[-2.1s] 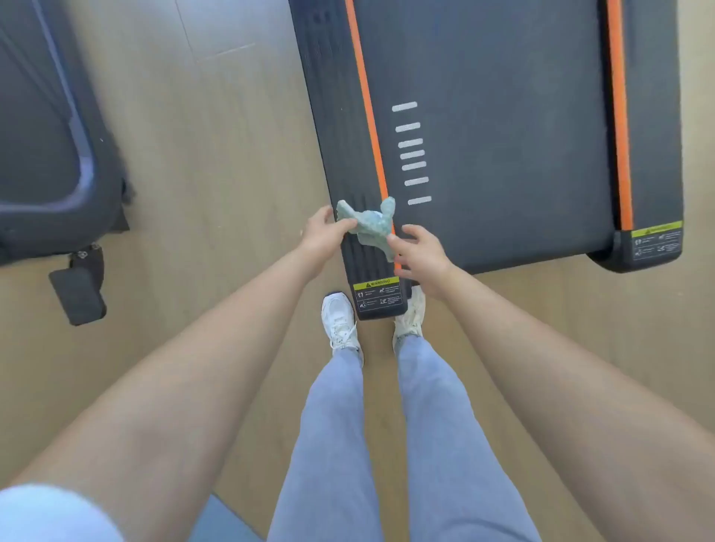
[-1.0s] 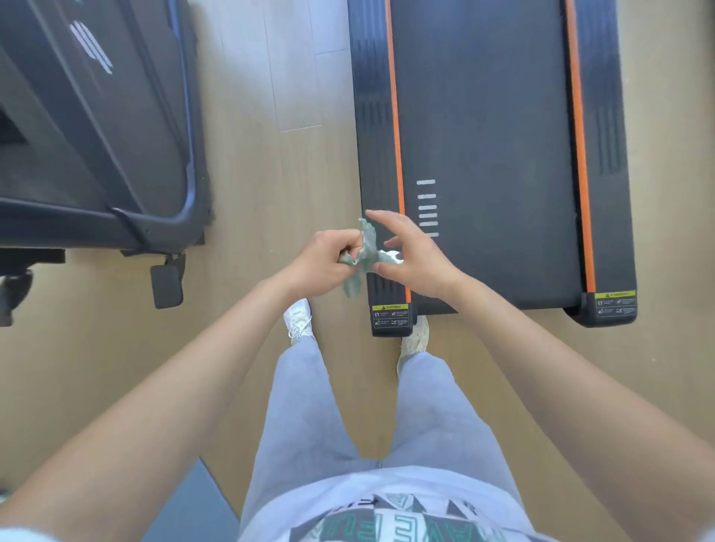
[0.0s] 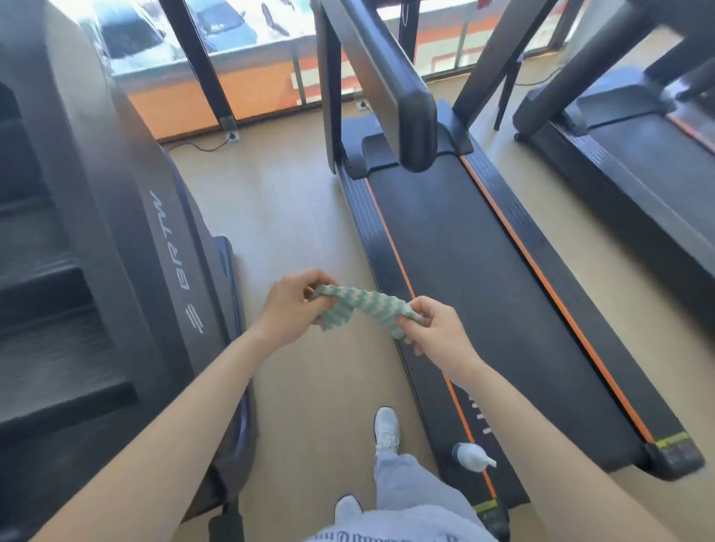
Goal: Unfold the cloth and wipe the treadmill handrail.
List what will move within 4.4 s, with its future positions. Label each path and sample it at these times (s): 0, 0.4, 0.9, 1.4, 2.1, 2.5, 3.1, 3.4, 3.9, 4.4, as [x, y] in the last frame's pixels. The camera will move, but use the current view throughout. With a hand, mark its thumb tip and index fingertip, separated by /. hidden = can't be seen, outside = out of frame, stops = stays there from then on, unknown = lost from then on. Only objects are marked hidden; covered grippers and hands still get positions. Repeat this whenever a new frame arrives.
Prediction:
green and white striped cloth: [365, 306] [382, 150] [408, 113] [408, 108] [399, 84] [406, 94] [401, 92] [393, 69] [384, 69] [367, 45]
left hand: [332, 297]/[335, 294] [354, 118]/[352, 105] [397, 85]/[415, 73] [410, 65]/[422, 70] [404, 50]/[414, 57] [403, 92]/[409, 72] [396, 99]/[397, 79] [386, 77]/[400, 55] [377, 74]/[413, 55] [360, 44]/[389, 21]
right hand: [401, 321]/[405, 326] [423, 143]/[426, 146] [425, 99]/[431, 79] [435, 105]/[426, 101] [402, 62]/[413, 64] [410, 108]/[429, 87] [400, 107]/[424, 79] [384, 93]/[421, 62] [376, 70]/[412, 49] [361, 61]/[392, 34]

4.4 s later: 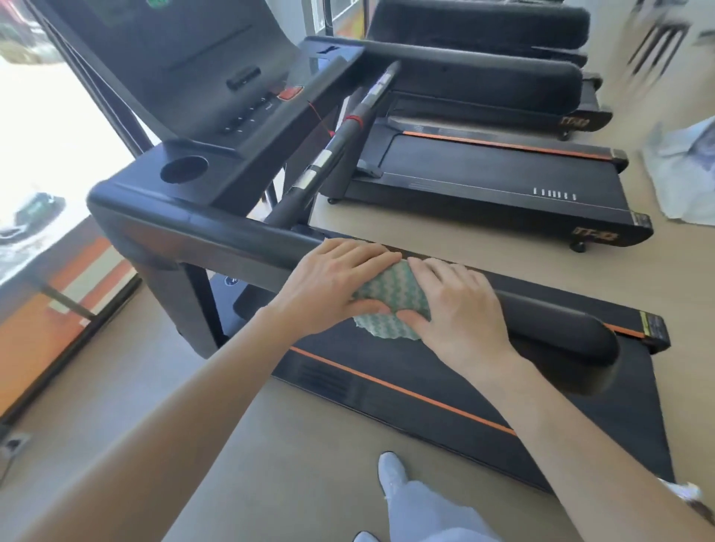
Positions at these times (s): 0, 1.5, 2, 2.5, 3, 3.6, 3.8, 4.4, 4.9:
green and white striped cloth: [391, 295] [126, 198] [166, 176] [156, 196] [174, 175] [174, 172] [167, 175] [189, 164] [165, 176]
left hand: [392, 304]/[394, 252] [112, 195]/[126, 171] [150, 178]/[174, 145] [128, 190]/[192, 172] [147, 164]/[168, 141] [126, 190]/[149, 175] stops
right hand: [401, 317]/[415, 264] [106, 200]/[139, 178] [163, 175]/[189, 151] [139, 187]/[195, 174] [185, 173]/[217, 152] [146, 173]/[172, 182] [149, 182]/[164, 197] [167, 173]/[199, 158] [137, 183]/[176, 185]

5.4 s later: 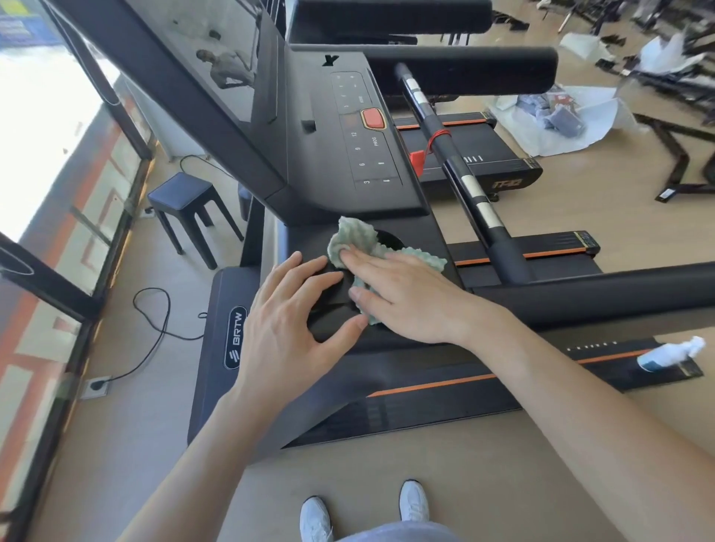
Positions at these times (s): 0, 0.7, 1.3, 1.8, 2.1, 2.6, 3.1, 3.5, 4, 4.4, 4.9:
green and white striped cloth: [371, 254] [375, 219] [355, 252] [376, 258] [361, 260] [340, 229] [288, 282] [353, 300] [377, 294] [403, 236] [444, 311]
left hand: [359, 313]/[338, 276] [359, 315]/[338, 279] [359, 314]/[338, 279] [360, 314]/[339, 279] [360, 315]/[341, 279] [342, 304]/[328, 289] [307, 363]/[275, 324] [310, 364]/[271, 319] [296, 351]/[282, 312] [348, 325]/[340, 301] [420, 347]/[438, 315]
right hand: [351, 284]/[338, 250] [382, 224]/[381, 197] [364, 271]/[352, 254] [403, 290]/[372, 285] [393, 311]/[347, 263] [351, 264]/[321, 240] [298, 334]/[260, 323] [370, 327]/[341, 303] [383, 331]/[371, 282] [411, 252]/[401, 216] [439, 360]/[451, 302]

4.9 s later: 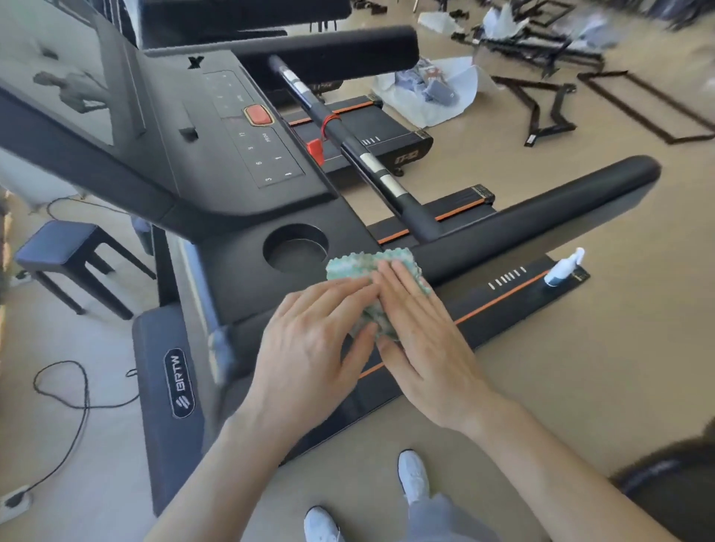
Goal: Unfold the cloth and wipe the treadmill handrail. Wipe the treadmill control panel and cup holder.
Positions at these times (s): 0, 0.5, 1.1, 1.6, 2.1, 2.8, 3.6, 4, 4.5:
green and white striped cloth: [374, 282] [465, 260] [468, 283] [470, 276] [504, 258] [569, 223] [641, 188] [641, 185] [642, 180]
left hand: [362, 322]/[370, 287] [448, 278]/[465, 247] [474, 297]/[462, 286] [461, 285]/[481, 255] [496, 268]/[523, 218] [586, 220]/[584, 174] [667, 181]/[649, 161] [671, 165]/[623, 167] [668, 175]/[642, 157]
right hand: [383, 327]/[379, 272] [480, 274]/[478, 234] [470, 310]/[476, 282] [454, 322]/[465, 277] [487, 284]/[509, 274] [563, 239]/[566, 240] [641, 198]/[631, 196] [643, 189]/[630, 187] [648, 190]/[635, 186]

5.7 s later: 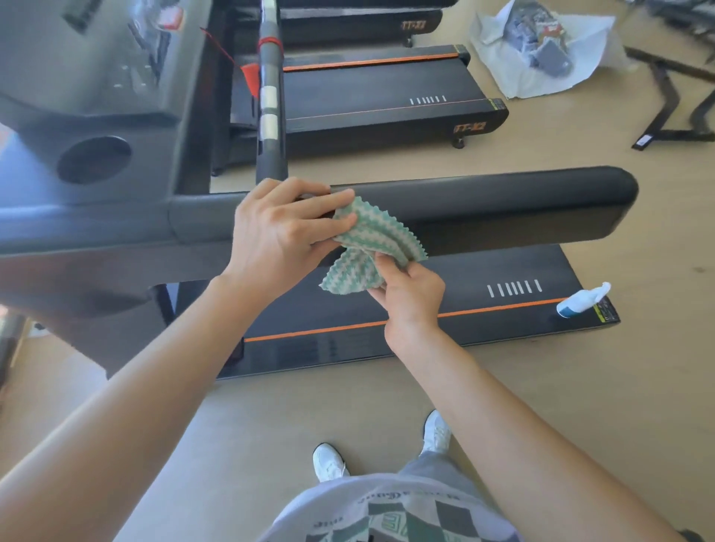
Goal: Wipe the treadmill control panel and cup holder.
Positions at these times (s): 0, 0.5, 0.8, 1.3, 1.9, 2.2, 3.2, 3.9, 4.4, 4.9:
green and white striped cloth: [369, 242] [235, 285] [249, 328] [224, 294] [275, 284] [327, 278] [545, 254] [528, 253] [337, 274] [229, 286]
left hand: [345, 214]/[347, 221] [180, 280]/[187, 274] [215, 318]/[228, 317] [189, 288]/[200, 276] [239, 291]/[225, 297] [295, 295]/[274, 296] [529, 266]/[530, 244] [512, 261]/[514, 243] [323, 276]/[316, 269] [221, 286]/[214, 276]
right hand: [377, 253]/[381, 250] [264, 287]/[257, 280] [274, 307]/[274, 311] [252, 286]/[242, 280] [293, 291]/[298, 274] [346, 287]/[354, 269] [557, 248]/[564, 238] [540, 247]/[548, 242] [360, 268]/[361, 262] [248, 280]/[249, 272]

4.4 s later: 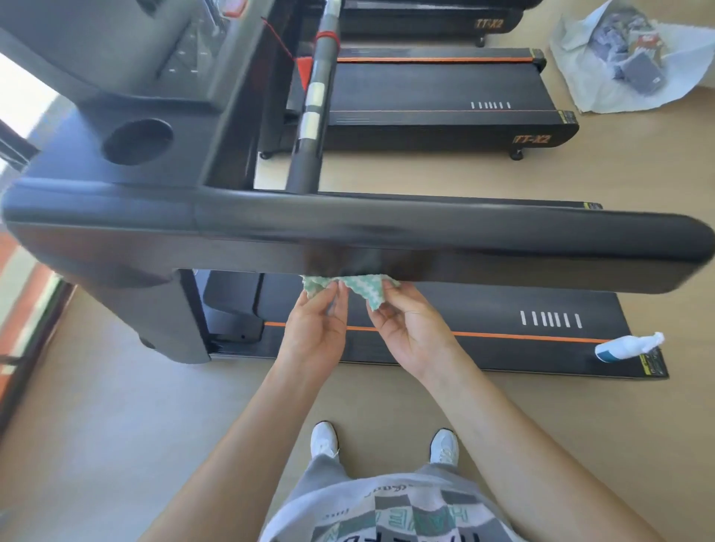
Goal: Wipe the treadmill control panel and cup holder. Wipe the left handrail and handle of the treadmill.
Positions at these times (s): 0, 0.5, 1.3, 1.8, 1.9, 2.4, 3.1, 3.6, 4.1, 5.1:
green and white striped cloth: [353, 286] [245, 280] [466, 294] [622, 303] [635, 300] outside [690, 225] [660, 227] [576, 208] [513, 207]
left hand: [338, 286]/[332, 277] [238, 278]/[233, 268] [451, 293]/[450, 288] [618, 312]/[605, 306] [641, 312]/[630, 302] [694, 217]/[680, 217] [686, 232]/[659, 225] [676, 238]/[640, 225] [655, 241]/[613, 236] [617, 222]/[576, 265]
right hand: [377, 284]/[379, 278] [263, 278]/[265, 270] [491, 291]/[494, 289] [648, 296]/[636, 282] [675, 293]/[654, 280] outside [700, 247]/[672, 222] [670, 230]/[638, 223] [600, 215]/[555, 214] [547, 207]/[472, 208]

